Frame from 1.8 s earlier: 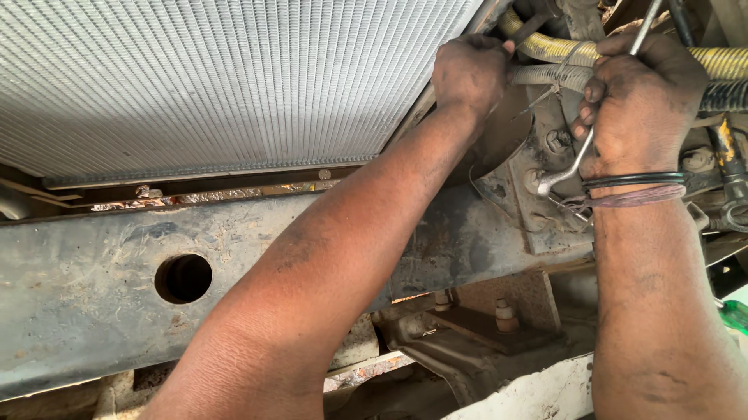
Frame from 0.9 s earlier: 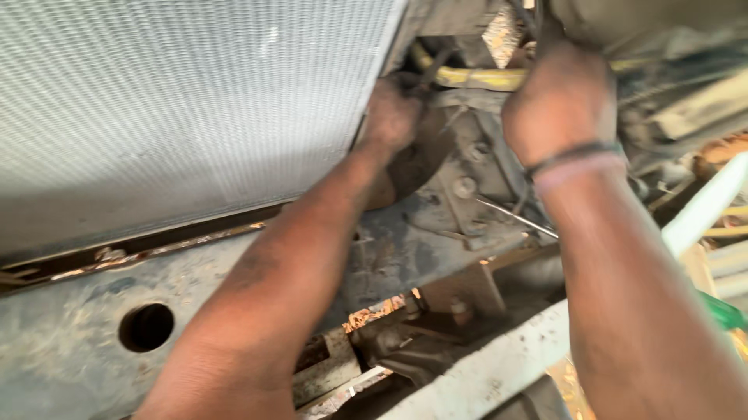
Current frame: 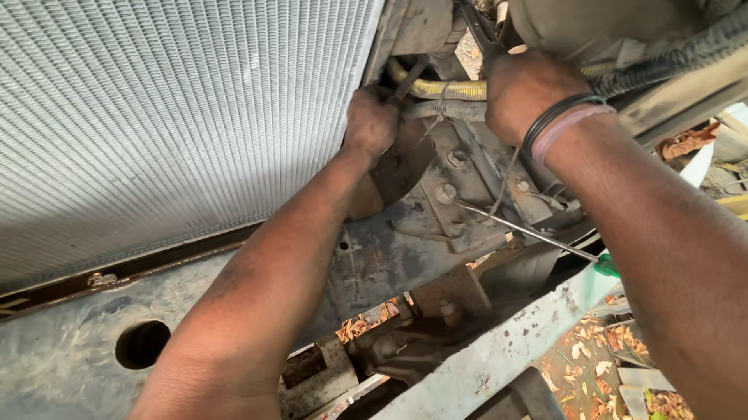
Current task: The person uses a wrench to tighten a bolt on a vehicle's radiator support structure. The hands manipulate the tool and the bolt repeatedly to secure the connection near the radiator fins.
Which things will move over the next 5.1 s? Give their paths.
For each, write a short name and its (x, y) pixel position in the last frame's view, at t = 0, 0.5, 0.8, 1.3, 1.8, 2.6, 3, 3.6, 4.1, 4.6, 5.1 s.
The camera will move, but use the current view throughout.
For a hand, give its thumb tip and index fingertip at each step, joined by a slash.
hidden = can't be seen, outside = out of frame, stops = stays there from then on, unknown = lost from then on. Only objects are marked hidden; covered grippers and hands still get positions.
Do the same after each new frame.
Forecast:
long silver ring spanner: (491, 51) (477, 48) (492, 56) (486, 47) (500, 50) (486, 60) (463, 38) (492, 61) (467, 53) (495, 60) (491, 49)
left hand: (395, 100)/(394, 100) (396, 118)/(393, 108) (395, 110)/(396, 108) (392, 108)/(395, 114) (390, 111)/(391, 109) (395, 107)/(399, 113) (389, 114)/(384, 107) (395, 108)/(396, 104) (394, 110)/(392, 102) (399, 105)/(404, 107) (401, 99)/(403, 108)
right hand: (513, 106)/(512, 99) (461, 94)/(471, 92) (496, 96)/(501, 101) (499, 95)/(500, 91) (496, 95)/(499, 91) (497, 97)/(500, 100) (440, 97)/(450, 91) (502, 98)/(505, 102) (437, 115)/(446, 107) (498, 102)/(500, 107) (478, 110)/(482, 91)

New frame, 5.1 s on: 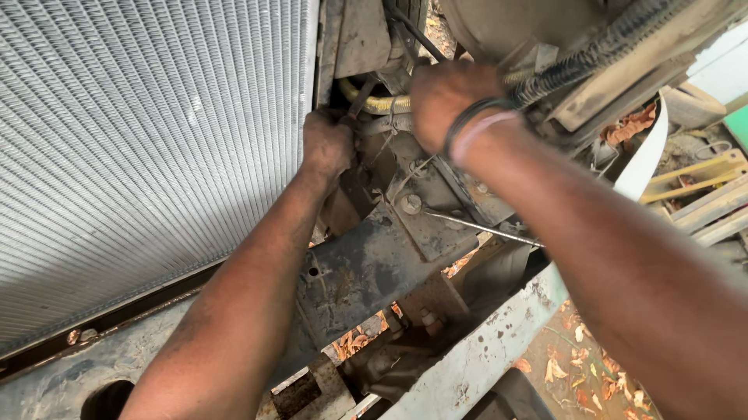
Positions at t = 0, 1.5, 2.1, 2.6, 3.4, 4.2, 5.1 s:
long silver ring spanner: (421, 61) (425, 60) (424, 66) (417, 61) (402, 64) (428, 54) (423, 62)
right hand: (419, 120)/(422, 101) (447, 107)/(449, 102) (441, 101)/(447, 99) (429, 110)/(436, 109) (399, 122)/(410, 107) (462, 95)/(464, 86) (442, 108)/(446, 106)

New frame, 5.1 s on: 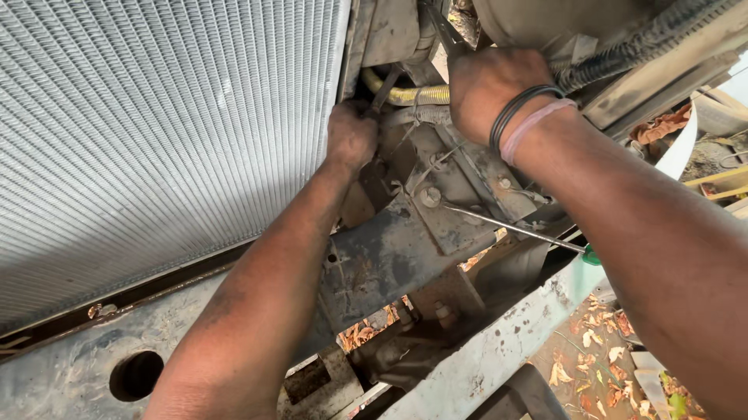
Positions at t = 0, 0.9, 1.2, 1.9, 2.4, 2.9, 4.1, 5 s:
long silver ring spanner: (455, 50) (429, 46) (454, 56) (461, 49) (433, 53) (451, 54) (451, 31) (432, 41)
right hand: (472, 98)/(475, 97) (422, 93)/(430, 84) (467, 100)/(470, 99) (473, 85)/(480, 88) (417, 107)/(421, 74) (469, 101)/(471, 99) (453, 89)/(464, 79) (409, 95)/(416, 82)

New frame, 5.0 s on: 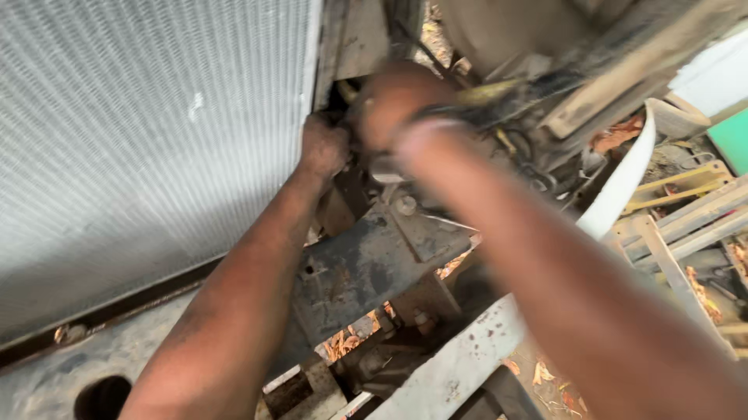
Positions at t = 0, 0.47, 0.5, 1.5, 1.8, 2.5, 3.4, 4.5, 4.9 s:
long silver ring spanner: (400, 56) (420, 63) (421, 63) (402, 58) (427, 53) (420, 64) (428, 59) (430, 55) (400, 69)
right hand: (380, 108)/(387, 94) (435, 105)/(439, 106) (435, 103)/(439, 106) (385, 111)/(393, 104) (425, 106)/(439, 98) (445, 109)/(447, 106) (446, 93)/(454, 97) (443, 86)/(448, 83) (381, 121)/(395, 106)

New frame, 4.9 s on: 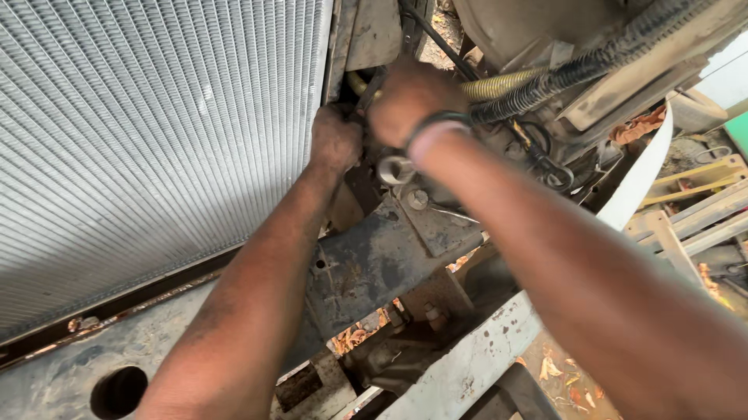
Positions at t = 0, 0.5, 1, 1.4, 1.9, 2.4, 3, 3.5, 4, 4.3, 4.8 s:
long silver ring spanner: (410, 56) (425, 51) (432, 67) (435, 77) (431, 95) (421, 108) (421, 101) (425, 102) stops
short dark wrench: (367, 97) (364, 93) (366, 100) (371, 99) (391, 104) (395, 102) (370, 107) (362, 98) (362, 99) (364, 99) (357, 103)
left hand: (356, 115)/(361, 116) (359, 109)/(361, 115) (362, 111)/(367, 127) (366, 114)/(362, 116) (403, 138)/(400, 141) (404, 118)/(398, 122) (377, 128)/(370, 133) (352, 111)/(354, 113) (359, 107)/(366, 122) (358, 111)/(364, 119) (342, 112)/(357, 126)
right hand: (389, 112)/(404, 96) (449, 91)/(458, 93) (451, 111)/(455, 112) (457, 118)/(456, 107) (431, 123)/(436, 98) (414, 124)/(416, 70) (420, 115)/(413, 73) (421, 119)/(413, 77) (423, 123)/(419, 73) stops

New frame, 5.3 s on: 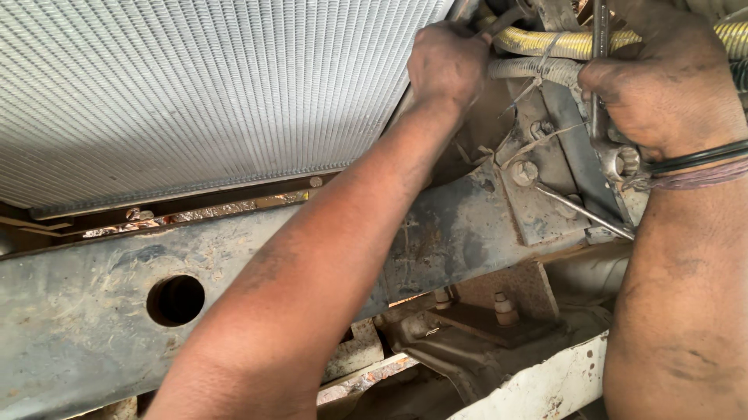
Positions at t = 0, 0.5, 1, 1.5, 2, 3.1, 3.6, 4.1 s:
long silver ring spanner: (600, 54) (600, 54) (611, 44) (589, 41) (563, 14) (589, 54) (596, 47) (597, 53)
short dark wrench: (497, 27) (497, 19) (498, 34) (522, 53) (528, 21) (514, 56) (493, 47) (484, 44)
left hand: (488, 33)/(476, 39) (479, 12)/(486, 34) (489, 44)/(463, 60) (528, 61)/(518, 97) (552, 91)/(521, 85) (511, 95)/(507, 117) (489, 94)/(496, 111) (473, 63)/(459, 58)
right hand: (589, 76)/(592, 8) (591, 74)/(599, 2) (607, 60)/(603, 3) (583, 55)/(576, 44) (540, 40)/(549, 23) (572, 73)/(585, 8) (577, 65)/outside (577, 70)/(589, 22)

